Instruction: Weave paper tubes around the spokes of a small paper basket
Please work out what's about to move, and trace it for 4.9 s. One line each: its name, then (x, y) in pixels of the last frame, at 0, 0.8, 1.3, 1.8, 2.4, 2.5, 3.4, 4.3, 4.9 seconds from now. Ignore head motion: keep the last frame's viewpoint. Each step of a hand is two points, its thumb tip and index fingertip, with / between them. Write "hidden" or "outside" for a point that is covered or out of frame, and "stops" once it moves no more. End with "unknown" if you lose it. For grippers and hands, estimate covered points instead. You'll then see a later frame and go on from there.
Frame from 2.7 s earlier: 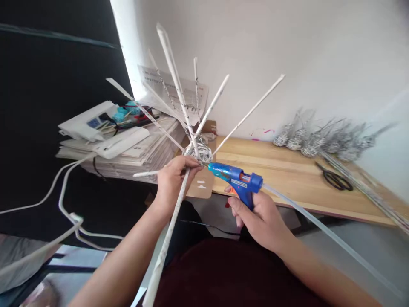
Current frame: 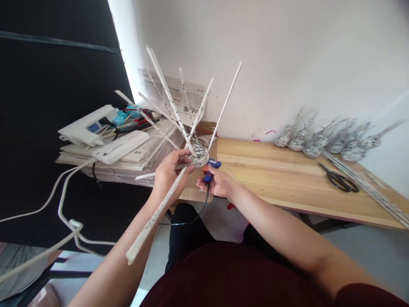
small woven paper basket with spokes: (198, 154) (224, 170) (236, 179) (239, 183) (239, 184) (240, 184) (237, 168) (246, 172) (253, 176)
blue hot glue gun: (210, 170) (200, 163) stops
left hand: (192, 167)/(189, 153) (217, 178)/(222, 164) (231, 185)/(237, 174) (233, 188)/(243, 178) (232, 189)/(242, 178) (232, 189)/(243, 178) (231, 174)/(232, 160) (238, 178)/(253, 165) (248, 179)/(263, 167)
right hand: (207, 166)/(203, 173) (230, 174)/(226, 174) (240, 184)/(238, 185) (242, 189)/(241, 188) (243, 191)/(241, 189) (243, 191)/(242, 189) (238, 197)/(239, 202) (248, 181)/(251, 180) (259, 184)/(259, 181)

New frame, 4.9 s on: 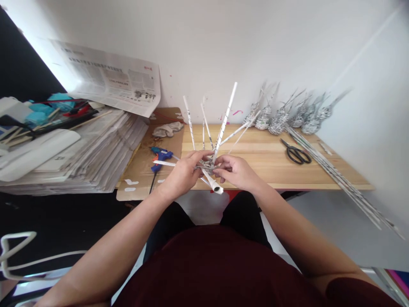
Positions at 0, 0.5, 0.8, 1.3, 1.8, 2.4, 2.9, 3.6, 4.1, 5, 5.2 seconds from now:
small woven paper basket with spokes: (206, 165) (215, 166) (214, 166) (207, 161) (212, 154) (218, 143) (219, 127) (214, 126) (215, 127) (217, 132) (218, 133)
left hand: (201, 169)/(214, 155) (206, 171)/(215, 154) (207, 172)/(216, 155) (199, 166)/(205, 150) (203, 161)/(211, 150) (210, 148)/(219, 138) (211, 133)/(217, 122) (207, 133)/(213, 122) (207, 134)/(213, 123) (212, 139)/(218, 120) (211, 141)/(220, 119)
right hand: (213, 172)/(214, 169) (221, 176)/(218, 166) (218, 177)/(221, 173) (226, 164)/(227, 166) (229, 165)/(227, 166) (225, 170)/(231, 172) (219, 144)/(226, 145) (221, 136)/(226, 138) (226, 131)/(226, 138) (211, 141)/(210, 133) (210, 141)/(209, 136)

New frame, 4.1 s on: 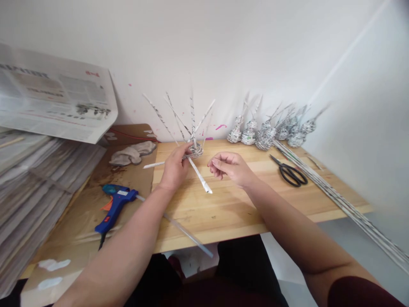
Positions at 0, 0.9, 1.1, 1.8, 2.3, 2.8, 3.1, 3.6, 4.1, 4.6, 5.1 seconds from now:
small woven paper basket with spokes: (196, 148) (199, 157) (200, 157) (202, 156) (205, 159) (197, 162) (196, 164) (197, 160) stops
left hand: (185, 158)/(192, 144) (192, 165)/(199, 141) (192, 168)/(200, 140) (190, 166)/(202, 146) (168, 139)/(150, 127) (194, 158)/(196, 153) (195, 158)/(191, 160) (197, 160)/(195, 157) (198, 159)/(194, 158) (195, 153)/(195, 155) (195, 153)/(197, 150)
right hand: (210, 160)/(211, 167) (191, 170)/(189, 159) (190, 169)/(188, 161) (198, 168)/(195, 164) (206, 158)/(203, 162) (201, 167)/(201, 167) (196, 168)/(202, 166) (196, 164)/(200, 163) (197, 160)/(205, 164) (201, 154)/(207, 163) (199, 155)/(204, 163)

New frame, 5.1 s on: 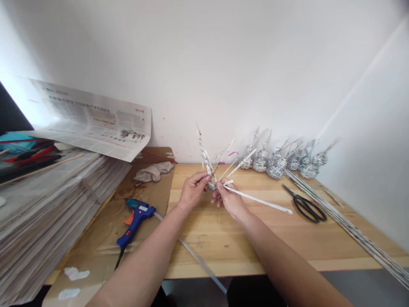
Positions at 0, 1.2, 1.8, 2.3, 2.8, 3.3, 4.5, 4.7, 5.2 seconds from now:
left hand: (211, 178)/(213, 175) (207, 174)/(206, 173) (213, 183)/(209, 181) (212, 184)/(208, 185) (212, 187)/(209, 186) (211, 181)/(207, 182) (208, 181)/(204, 180) (208, 183)/(204, 181) (202, 175)/(199, 173)
right hand: (215, 180)/(218, 187) (213, 182)/(217, 187) (214, 184)/(218, 187) (211, 189)/(218, 193) (212, 186)/(217, 193) (212, 192)/(218, 195) (216, 192)/(219, 192) (216, 195)/(222, 194) (224, 177)/(226, 175)

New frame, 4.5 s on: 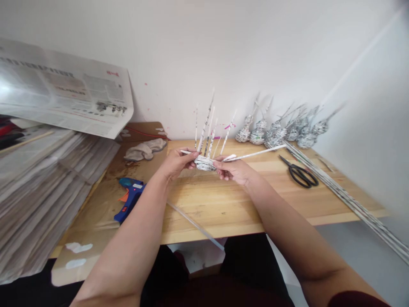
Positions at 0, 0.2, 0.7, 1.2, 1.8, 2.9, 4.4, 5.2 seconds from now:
small woven paper basket with spokes: (205, 163) (205, 164) (204, 155) (207, 158) (207, 154) (212, 164) stops
left hand: (203, 155)/(199, 154) (203, 156)/(200, 155) (196, 148)/(193, 147) (200, 151)/(198, 151) (203, 150)/(200, 149) (210, 162)/(206, 159) (212, 158)/(207, 158) (214, 161)/(206, 153)
right hand: (212, 165)/(215, 165) (212, 168)/(218, 167) (221, 149)/(222, 148) (225, 145)/(220, 148) (221, 153)/(221, 150) (211, 158)/(212, 156) (211, 161)/(216, 164) (216, 158)/(219, 162)

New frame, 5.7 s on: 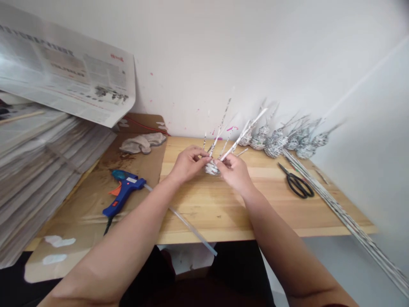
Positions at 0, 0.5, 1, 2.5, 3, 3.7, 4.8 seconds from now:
left hand: (212, 159)/(210, 158) (213, 159)/(209, 160) (212, 166)/(208, 167) (207, 162)/(205, 164) (208, 166)/(208, 168) (205, 164)/(204, 167) (204, 163)/(203, 165)
right hand: (214, 161)/(216, 164) (212, 163)/(217, 164) (214, 158)/(217, 168) (211, 165)/(214, 161) (209, 169)/(214, 170) (210, 170)/(209, 164) (215, 165)/(217, 165)

